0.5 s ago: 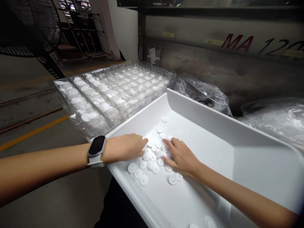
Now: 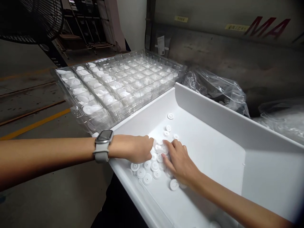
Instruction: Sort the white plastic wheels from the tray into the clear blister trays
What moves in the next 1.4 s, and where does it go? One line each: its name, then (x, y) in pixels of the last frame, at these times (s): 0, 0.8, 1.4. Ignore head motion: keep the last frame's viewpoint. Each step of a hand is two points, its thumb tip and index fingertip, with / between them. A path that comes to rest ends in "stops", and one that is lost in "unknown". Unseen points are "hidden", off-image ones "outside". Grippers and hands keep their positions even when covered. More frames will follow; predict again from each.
bunch of small white plastic wheels: (154, 160) (137, 159) (138, 151)
left hand: (152, 159)/(148, 151) (144, 153)/(134, 156) (159, 132)/(162, 140)
right hand: (161, 155)/(162, 144) (138, 146)/(137, 150) (151, 118)/(147, 120)

